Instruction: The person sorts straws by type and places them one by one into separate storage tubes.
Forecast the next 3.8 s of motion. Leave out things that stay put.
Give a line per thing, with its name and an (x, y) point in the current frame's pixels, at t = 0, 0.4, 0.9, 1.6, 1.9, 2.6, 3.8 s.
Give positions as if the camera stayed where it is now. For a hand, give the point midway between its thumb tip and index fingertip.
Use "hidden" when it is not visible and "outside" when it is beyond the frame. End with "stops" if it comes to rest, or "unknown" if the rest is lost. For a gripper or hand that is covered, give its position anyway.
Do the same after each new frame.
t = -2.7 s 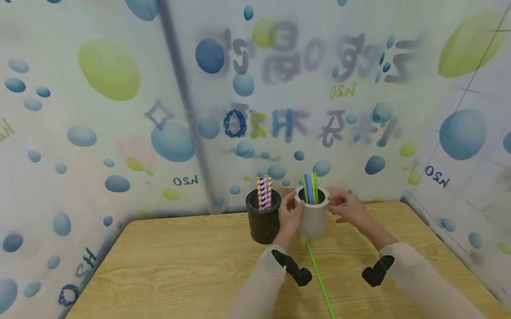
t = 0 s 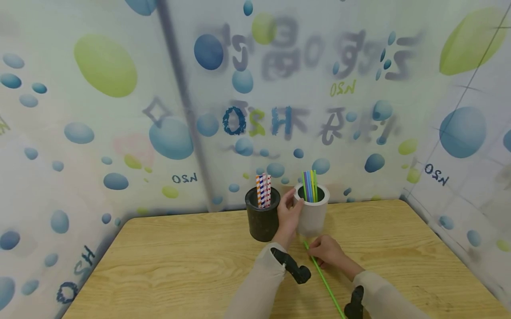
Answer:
green plastic straw: (325, 280) (326, 271) (329, 258) (327, 207) (324, 191) (324, 171) (318, 191)
right hand: (305, 254) (310, 242) (316, 227) (323, 181) (322, 162) (325, 145) (317, 180)

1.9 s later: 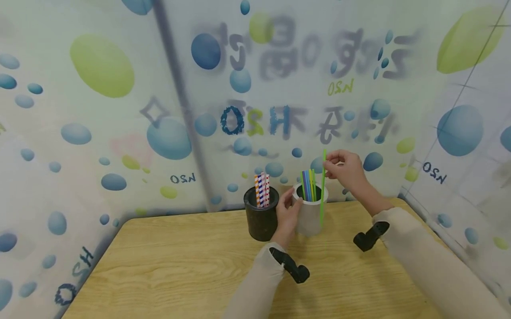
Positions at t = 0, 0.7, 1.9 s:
green plastic straw: (323, 191) (322, 170) (317, 190)
right hand: (321, 161) (323, 144) (316, 179)

